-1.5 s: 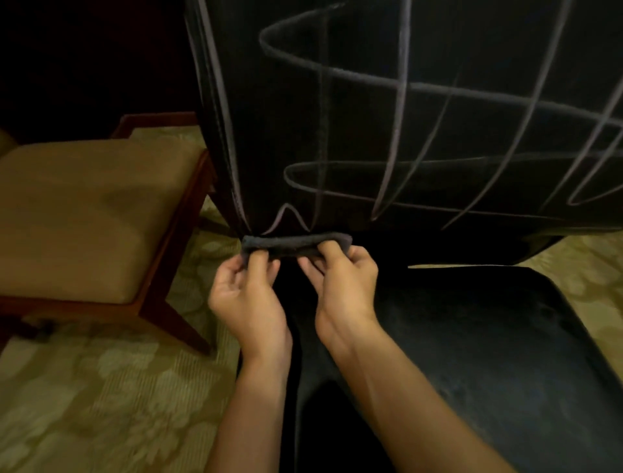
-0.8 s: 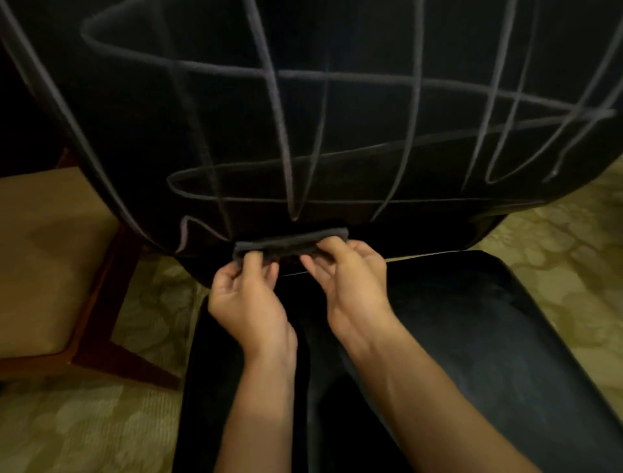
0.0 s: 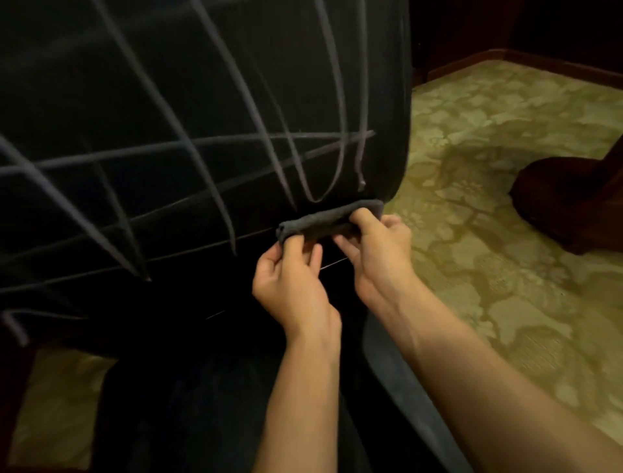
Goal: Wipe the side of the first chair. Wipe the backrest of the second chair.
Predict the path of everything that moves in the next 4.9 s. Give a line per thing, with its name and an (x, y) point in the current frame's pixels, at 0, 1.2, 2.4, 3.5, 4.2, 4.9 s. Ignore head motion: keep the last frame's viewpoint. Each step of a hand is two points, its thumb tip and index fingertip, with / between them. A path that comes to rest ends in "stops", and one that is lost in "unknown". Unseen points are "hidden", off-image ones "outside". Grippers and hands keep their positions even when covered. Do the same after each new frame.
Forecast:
gray cleaning cloth: (328, 220) (8, 390) hidden hidden hidden outside
left hand: (297, 238)/(292, 235) outside unknown
right hand: (352, 213)/(361, 212) (50, 371)/(55, 362) unknown

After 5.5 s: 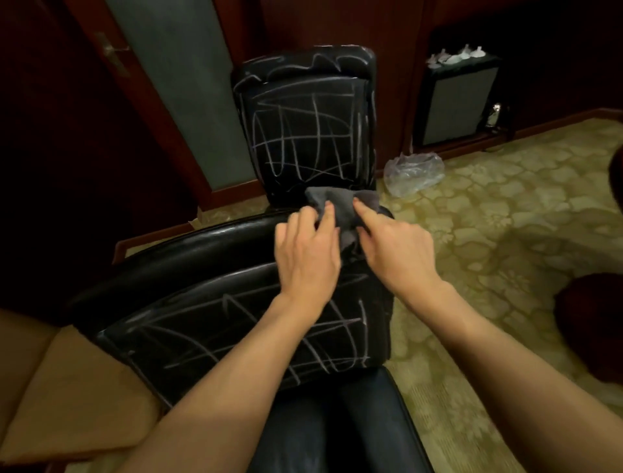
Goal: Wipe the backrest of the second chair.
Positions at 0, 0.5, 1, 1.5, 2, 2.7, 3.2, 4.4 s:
gray cleaning cloth: (344, 213) (344, 222) (379, 259) (316, 265) (341, 263) (159, 309) (196, 295) (229, 297)
left hand: (332, 230)/(322, 206) (319, 240)/(321, 214) (356, 269)/(355, 248) (294, 277)/(296, 254) (320, 274)/(320, 257) (140, 333)/(142, 307) (181, 315)/(175, 289) (206, 312)/(199, 287)
right hand: (359, 231)/(355, 199) (360, 233)/(357, 207) (402, 259)/(396, 244) (331, 262)/(331, 246) (357, 259)/(357, 242) (162, 300)/(173, 292) (208, 288)/(214, 271) (253, 296)/(244, 270)

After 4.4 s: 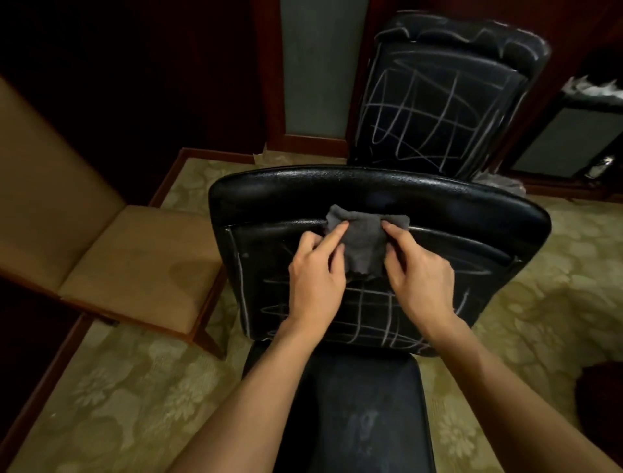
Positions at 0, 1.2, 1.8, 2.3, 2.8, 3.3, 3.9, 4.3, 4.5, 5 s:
gray cleaning cloth: (365, 240) (281, 276) (284, 264) (284, 251) (323, 246) (382, 248) (402, 257) (441, 234) (432, 263) (445, 280)
left hand: (339, 245)/(341, 220) (268, 276)/(262, 276) (270, 270)/(258, 259) (261, 266)/(254, 252) (298, 261)/(293, 248) (357, 265)/(352, 255) (379, 272)/(373, 263) (416, 246)/(414, 233) (412, 275)/(405, 267) (422, 287)/(417, 273)
right hand: (388, 248)/(387, 221) (296, 275)/(301, 274) (298, 271)/(304, 251) (302, 260)/(307, 247) (341, 256)/(347, 243) (400, 259)/(407, 246) (417, 270)/(426, 257) (460, 240)/(466, 228) (446, 271)/(454, 262) (455, 289)/(465, 280)

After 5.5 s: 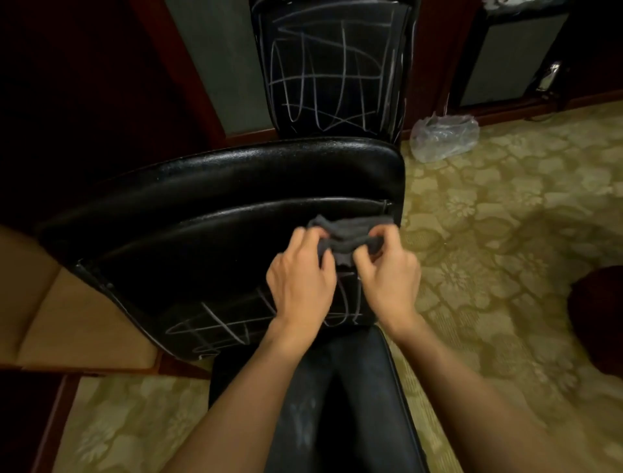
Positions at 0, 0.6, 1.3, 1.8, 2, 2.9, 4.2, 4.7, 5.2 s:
gray cleaning cloth: (348, 238) (332, 274) (207, 306) (139, 286) (167, 282) (219, 264) (209, 291) (171, 308) (181, 353)
left hand: (327, 251)/(323, 235) (312, 285)/(309, 272) (188, 311)/(194, 294) (111, 281)/(96, 262) (148, 280)/(133, 266) (207, 271)/(190, 251) (187, 298)/(180, 287) (150, 316)/(144, 307) (162, 363)/(159, 356)
right hand: (359, 246)/(370, 236) (347, 278)/(355, 265) (220, 302)/(232, 289) (158, 276)/(163, 268) (181, 272)/(186, 261) (238, 272)/(238, 254) (225, 296)/(224, 281) (190, 303)/(190, 289) (191, 350)/(191, 336)

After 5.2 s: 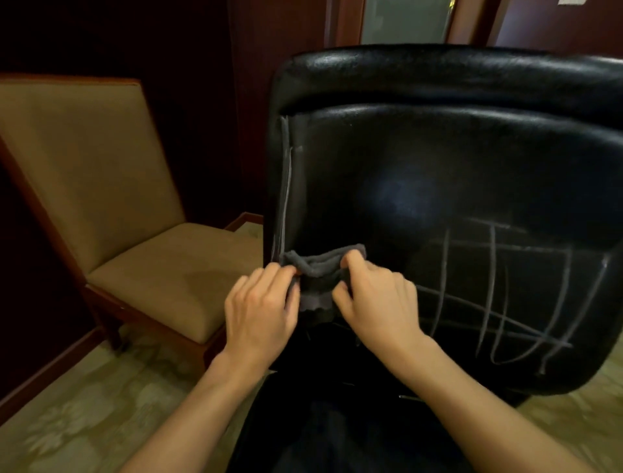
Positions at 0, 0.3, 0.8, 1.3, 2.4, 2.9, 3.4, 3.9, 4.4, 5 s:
gray cleaning cloth: (319, 277) (331, 200) (333, 114) (334, 134) (433, 257) (460, 266) (465, 277) (476, 289) (490, 258) (488, 250)
left hand: (293, 277)/(290, 270) (305, 201)/(303, 187) (309, 121)/(305, 107) (307, 142)/(305, 129) (409, 262)/(406, 251) (460, 249)/(389, 211) (435, 255)/(439, 251) (447, 253)/(460, 231) (446, 232)/(474, 219) (448, 222)/(442, 205)
right hand: (336, 276)/(343, 261) (351, 212)/(360, 184) (359, 120)/(369, 99) (353, 137)/(367, 122) (450, 276)/(464, 258) (484, 255)/(498, 233) (494, 262)/(492, 242) (506, 272)/(519, 264) (527, 238)/(544, 221) (516, 252)/(531, 234)

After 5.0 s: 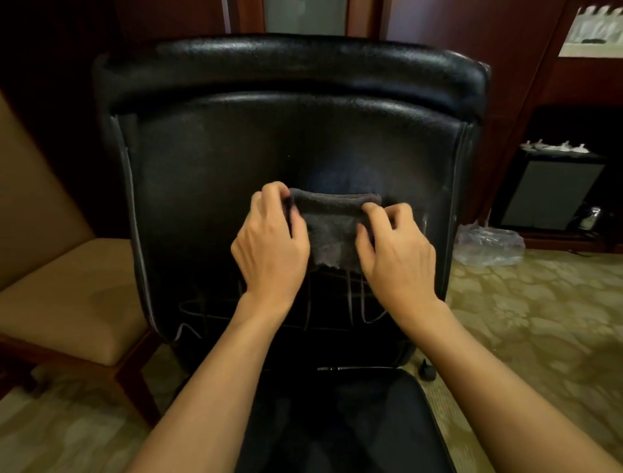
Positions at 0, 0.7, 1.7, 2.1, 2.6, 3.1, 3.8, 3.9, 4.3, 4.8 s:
gray cleaning cloth: (333, 227) (353, 206) (407, 179) (399, 239) (382, 299) (382, 294) (362, 315) (357, 282) (303, 303) (284, 279)
left hand: (293, 206)/(284, 191) (326, 217)/(322, 191) (380, 184)/(380, 167) (373, 250)/(375, 231) (358, 313)/(360, 293) (357, 308)/(360, 290) (343, 325)/(343, 312) (334, 289)/(335, 277) (284, 317)/(283, 302) (265, 293)/(264, 278)
right hand: (359, 225)/(370, 208) (381, 209)/(383, 189) (438, 176)/(445, 166) (426, 239)/(436, 233) (398, 307)/(412, 300) (400, 303)/(412, 294) (380, 315)/(393, 311) (375, 284)/(389, 280) (320, 301)/(330, 289) (301, 280)/(313, 271)

